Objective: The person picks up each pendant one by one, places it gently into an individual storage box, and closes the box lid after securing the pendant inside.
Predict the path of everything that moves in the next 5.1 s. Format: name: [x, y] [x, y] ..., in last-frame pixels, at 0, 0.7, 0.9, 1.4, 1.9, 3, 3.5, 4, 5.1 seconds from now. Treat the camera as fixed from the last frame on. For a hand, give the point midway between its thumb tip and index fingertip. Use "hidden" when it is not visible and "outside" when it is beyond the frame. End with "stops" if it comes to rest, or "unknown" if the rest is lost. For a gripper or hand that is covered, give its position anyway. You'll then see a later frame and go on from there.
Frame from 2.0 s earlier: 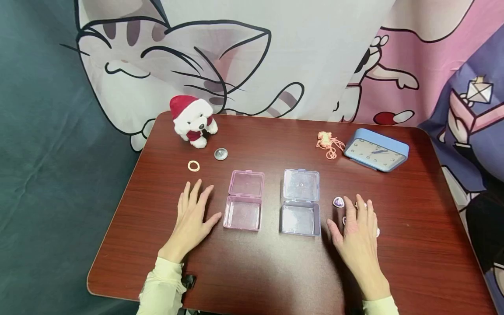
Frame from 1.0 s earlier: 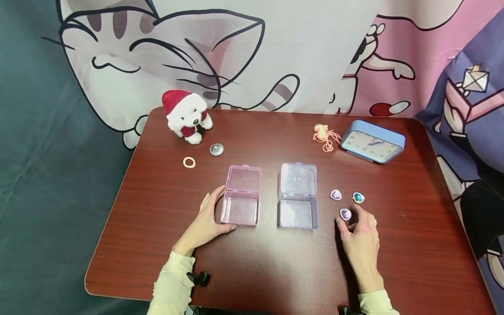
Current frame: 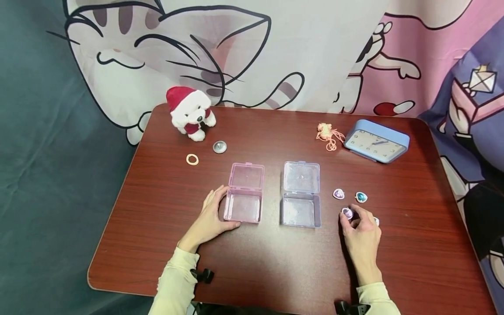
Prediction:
purple heart pendant: [347, 214] [326, 195] [297, 192] [240, 199] [233, 201] [237, 205] stops
right hand: [348, 211] [325, 193] [296, 191] [237, 198] [228, 200] [229, 201] [276, 185] [339, 190] [339, 192]

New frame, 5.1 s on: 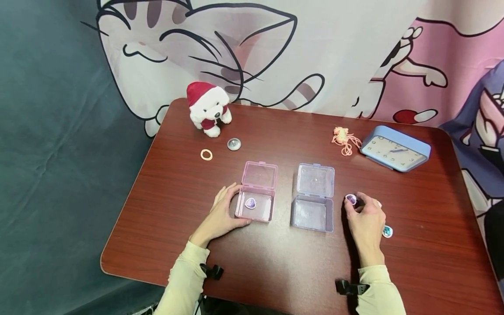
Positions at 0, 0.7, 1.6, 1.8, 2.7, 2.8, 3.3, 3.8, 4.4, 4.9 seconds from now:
purple heart pendant: [350, 199] [313, 191] [266, 201] stops
left hand: [246, 205] [247, 205] [246, 204] [247, 204] [246, 205] [246, 204] [247, 203] [250, 201] [311, 215] [304, 210]
right hand: [353, 198] [315, 191] [264, 202] [263, 203] [262, 203] [262, 203] [291, 194] [367, 197] [374, 202] [372, 203]

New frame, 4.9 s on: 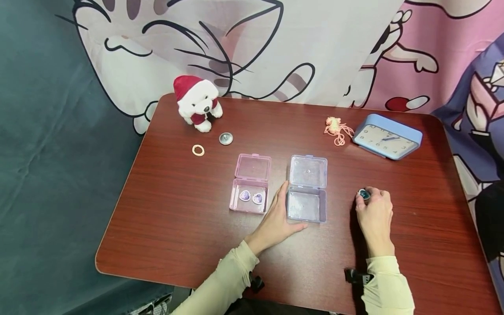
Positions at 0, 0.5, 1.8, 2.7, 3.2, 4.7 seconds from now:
teal heart pendant: [364, 194] [361, 192] [297, 197] [294, 202] stops
right hand: [365, 194] [361, 192] [296, 198] [297, 198] [341, 192] [378, 216]

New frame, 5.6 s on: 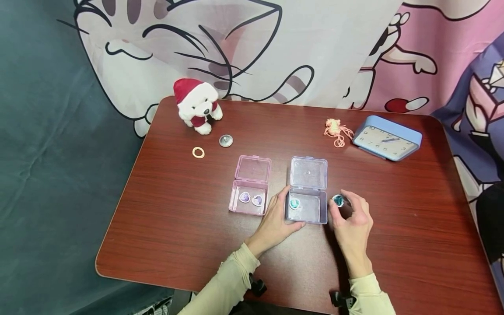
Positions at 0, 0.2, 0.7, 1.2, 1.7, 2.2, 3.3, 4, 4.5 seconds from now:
teal heart pendant: [338, 200] [325, 200] [314, 201] [313, 201] [308, 201] stops
left hand: [298, 205] [298, 205] [297, 205] [297, 205] [297, 205] [298, 205] [297, 205] [294, 212] [241, 194]
right hand: [338, 198] [323, 197] [312, 199] [311, 200] [322, 192] [330, 172] [313, 205] [312, 207] [303, 197]

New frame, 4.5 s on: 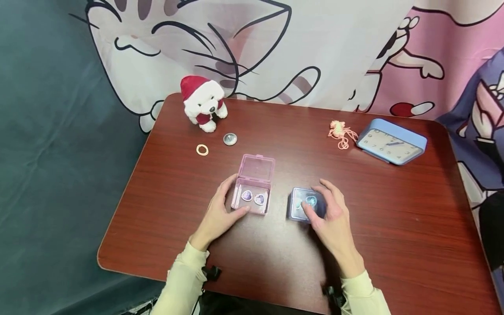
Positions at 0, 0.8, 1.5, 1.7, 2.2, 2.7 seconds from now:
right hand: [307, 197] [267, 167] [256, 184] [250, 195] stops

